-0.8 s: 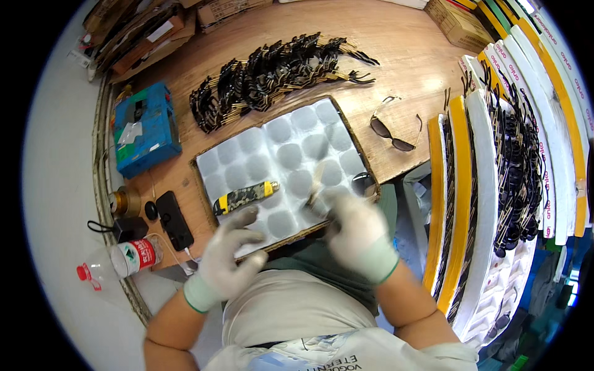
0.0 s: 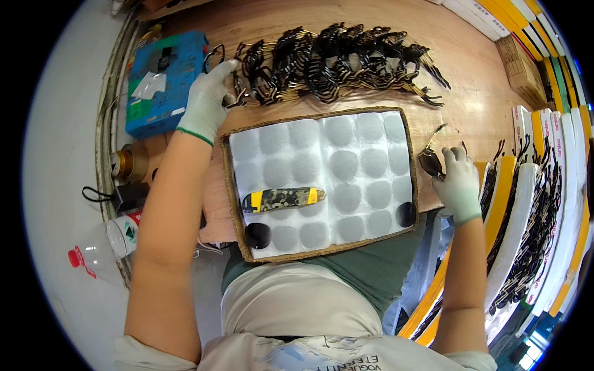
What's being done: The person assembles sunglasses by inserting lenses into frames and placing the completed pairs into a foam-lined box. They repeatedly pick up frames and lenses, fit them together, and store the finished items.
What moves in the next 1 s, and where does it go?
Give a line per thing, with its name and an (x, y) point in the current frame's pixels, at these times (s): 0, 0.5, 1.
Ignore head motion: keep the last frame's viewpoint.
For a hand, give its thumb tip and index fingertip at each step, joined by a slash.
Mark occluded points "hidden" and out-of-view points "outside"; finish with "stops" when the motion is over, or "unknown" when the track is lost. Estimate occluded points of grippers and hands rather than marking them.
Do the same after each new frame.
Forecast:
assembled dark sunglasses with gold temples: (434, 164) (441, 180) (441, 180)
black and gold empty glasses frame: (223, 72) (226, 260) (255, 295)
left hand: (232, 65)/(229, 73) (228, 280)/(231, 263) (256, 320)/(257, 305)
right hand: (435, 173)/(443, 156) (258, 246)/(269, 224) (260, 243)/(263, 228)

